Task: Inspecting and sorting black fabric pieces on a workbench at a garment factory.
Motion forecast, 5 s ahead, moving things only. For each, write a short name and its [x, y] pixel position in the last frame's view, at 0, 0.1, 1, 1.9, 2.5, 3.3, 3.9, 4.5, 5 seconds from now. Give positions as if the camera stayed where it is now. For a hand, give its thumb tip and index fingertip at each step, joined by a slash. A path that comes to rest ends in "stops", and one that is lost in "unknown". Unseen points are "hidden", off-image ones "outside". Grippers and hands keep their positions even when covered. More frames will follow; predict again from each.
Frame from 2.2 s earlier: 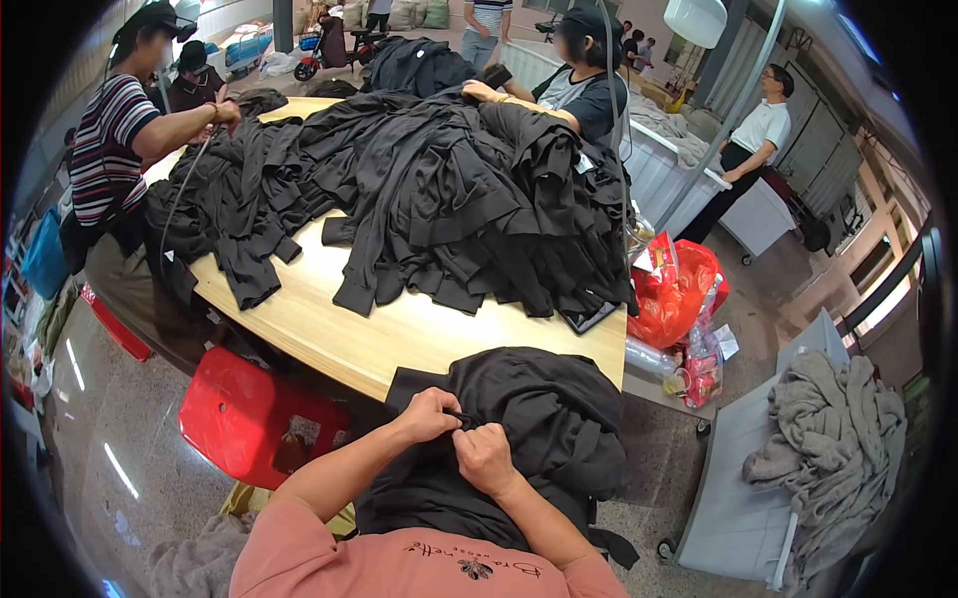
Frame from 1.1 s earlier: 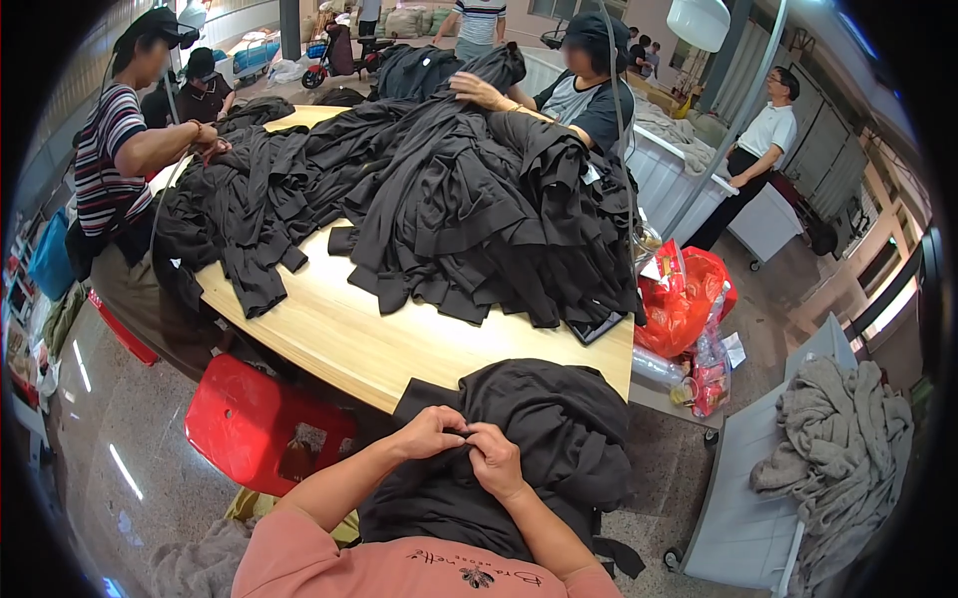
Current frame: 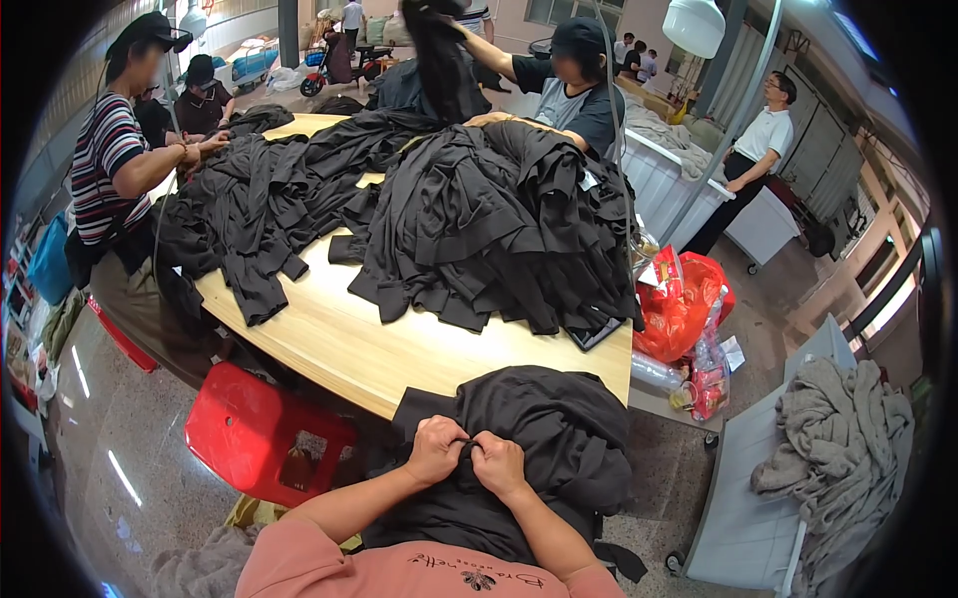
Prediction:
bundle of black garments: [524, 434] [524, 434] [539, 437] [525, 434] [540, 436] stops
left hand: [462, 443]/[464, 439] [463, 442]/[465, 440] [442, 429]/[439, 426] [433, 414]/[427, 415] [439, 425]/[435, 421] [449, 432]/[446, 428] [447, 429]/[443, 425] [446, 433]/[445, 428] [444, 444]/[448, 438]
right hand: [476, 447]/[476, 446] [476, 445]/[478, 446] [490, 438]/[492, 439] [490, 438]/[489, 430] [439, 471]/[429, 458] [459, 454]/[457, 449] [455, 463]/[450, 459] stops

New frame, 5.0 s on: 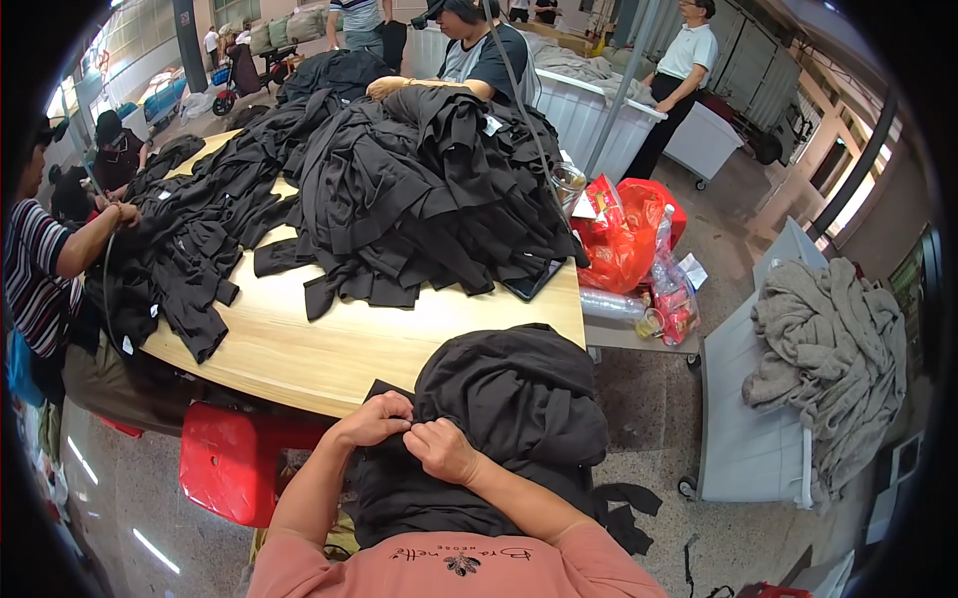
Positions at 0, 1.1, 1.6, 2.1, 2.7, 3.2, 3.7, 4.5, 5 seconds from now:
bundle of black garments: [501, 395] [501, 395] [500, 394] [502, 400] [504, 402] [667, 504] [605, 579] hidden hidden
black garment: hidden hidden hidden hidden hidden [649, 494] [649, 494] [477, 506] [464, 512]
left hand: [406, 430]/[409, 423] [409, 435]/[411, 425] [411, 425]/[411, 419] [410, 412]/[412, 409] [409, 412]/[415, 410] [607, 565]/[621, 560] [591, 543]/[602, 540] [362, 504]/[376, 487] [378, 546]/[388, 532]
right hand: [417, 448]/[411, 440] [421, 434]/[415, 429] [421, 421]/[423, 418] [428, 411]/[433, 413] [412, 481]/[415, 479] [639, 518]/[642, 497] outside [613, 590]/[609, 576] [567, 524]/[560, 500]

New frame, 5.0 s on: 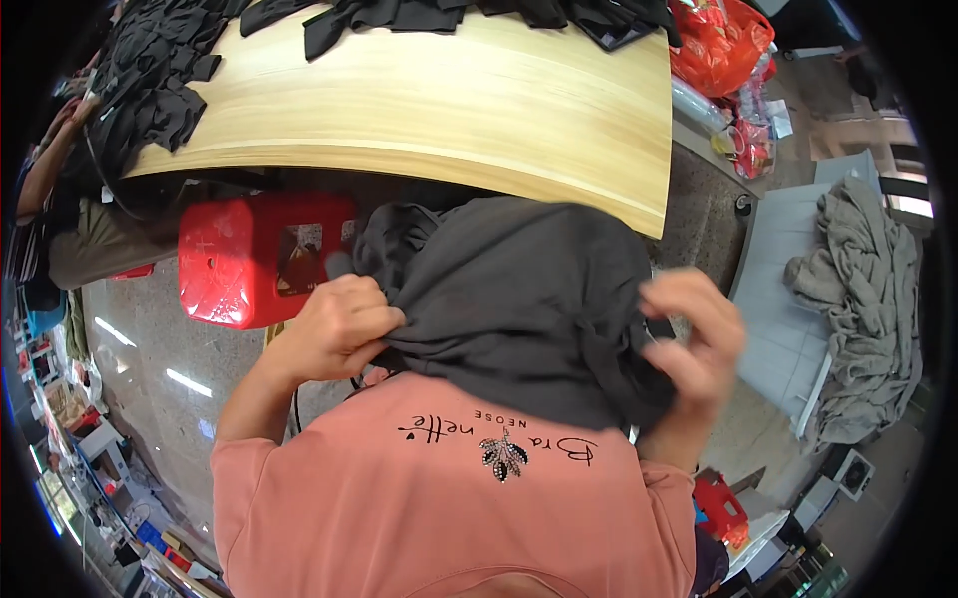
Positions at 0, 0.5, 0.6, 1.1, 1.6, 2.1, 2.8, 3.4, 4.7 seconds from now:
black garment: [516, 306] [472, 303] [488, 303] [571, 262] [583, 260] [574, 254] [558, 253] [553, 253] [537, 257]
left hand: [384, 344]/[397, 324] [393, 335]/[391, 316] [393, 276]/[396, 256] [420, 230]/[427, 225] [420, 248]/[423, 245] [422, 260]/[424, 254] [426, 252]/[430, 253] [426, 248]/[430, 246] [430, 228]/[434, 225]
right hand: [649, 355]/[649, 317] [452, 279]/[435, 265] [446, 277]/[436, 265] [437, 255]/[440, 253] [435, 259]/[439, 256] [432, 271]/[426, 265] [435, 266]/[435, 261] [435, 261]/[438, 256] [453, 235]/[461, 233]

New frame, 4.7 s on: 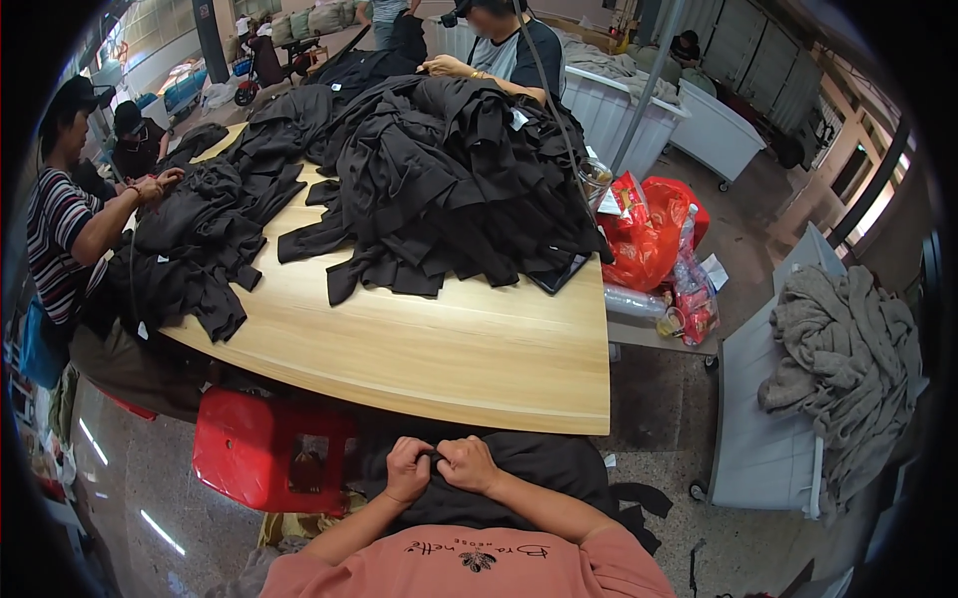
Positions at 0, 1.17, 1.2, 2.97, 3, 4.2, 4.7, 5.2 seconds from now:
black garment: [501, 469] [491, 486] [491, 486] [502, 466] stops
left hand: [423, 453]/[426, 451] [399, 452]/[398, 453] [402, 456]/[400, 456] [415, 456]/[412, 459] [415, 457]/[412, 460] [395, 449]/[391, 448] [404, 469]/[406, 464] [405, 467]/[406, 464]
right hand: [442, 458]/[448, 456] [441, 455]/[449, 452] [441, 456]/[449, 452] [425, 474]/[428, 473] [426, 473]/[428, 473] [412, 480]/[412, 477] stops

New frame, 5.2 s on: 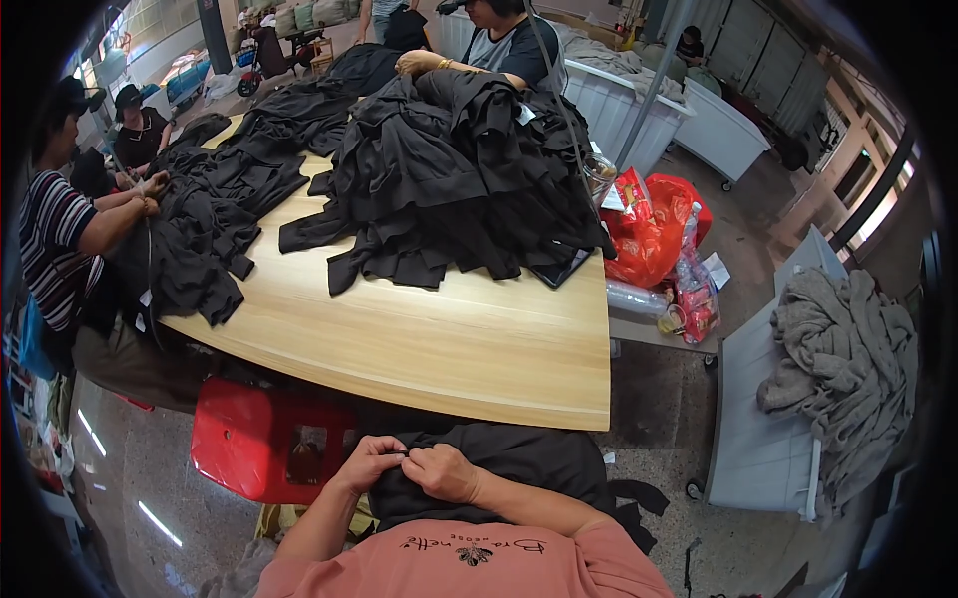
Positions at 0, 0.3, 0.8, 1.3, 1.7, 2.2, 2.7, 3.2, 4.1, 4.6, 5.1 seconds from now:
left hand: [404, 460]/[405, 457] [404, 468]/[405, 461] [404, 468]/[406, 463] [403, 456]/[406, 452] [408, 455]/[413, 450] [391, 453]/[389, 453] [390, 451]/[387, 449] [390, 439]/[390, 443] [397, 446]/[392, 451] [391, 441]/[386, 445] [398, 455]/[399, 452]
right hand: [413, 471]/[413, 467] [416, 471]/[415, 468] [418, 465]/[415, 460] [419, 454]/[424, 454] [422, 455]/[429, 453] [432, 442]/[440, 441] [433, 441]/[440, 441] [410, 469]/[402, 461] [403, 472]/[407, 469] [401, 476]/[400, 474] [408, 460]/[414, 457]

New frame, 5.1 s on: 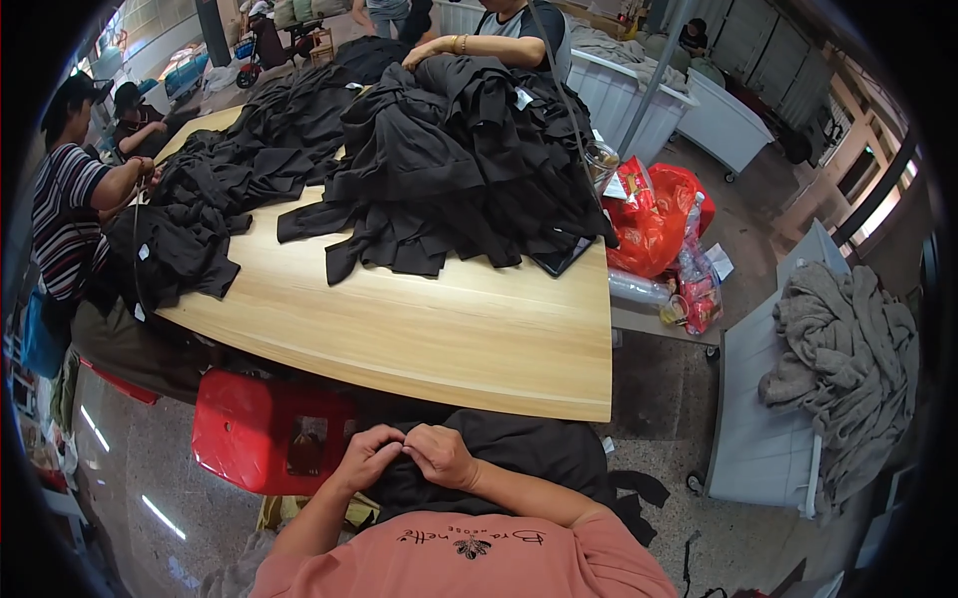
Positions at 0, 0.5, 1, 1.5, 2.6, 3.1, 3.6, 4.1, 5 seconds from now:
left hand: [397, 445]/[398, 442] [395, 458]/[395, 457] [402, 450]/[407, 442] [403, 449]/[405, 447] [413, 454]/[412, 455] [404, 442]/[405, 447] [406, 446]/[407, 452] stops
right hand: [406, 450]/[412, 447] [412, 461]/[408, 456] [415, 461]/[411, 459] [418, 457]/[413, 454] [409, 474]/[408, 470] [412, 461]/[412, 458] [414, 459]/[411, 453] [418, 459]/[410, 454] [416, 465]/[419, 464]

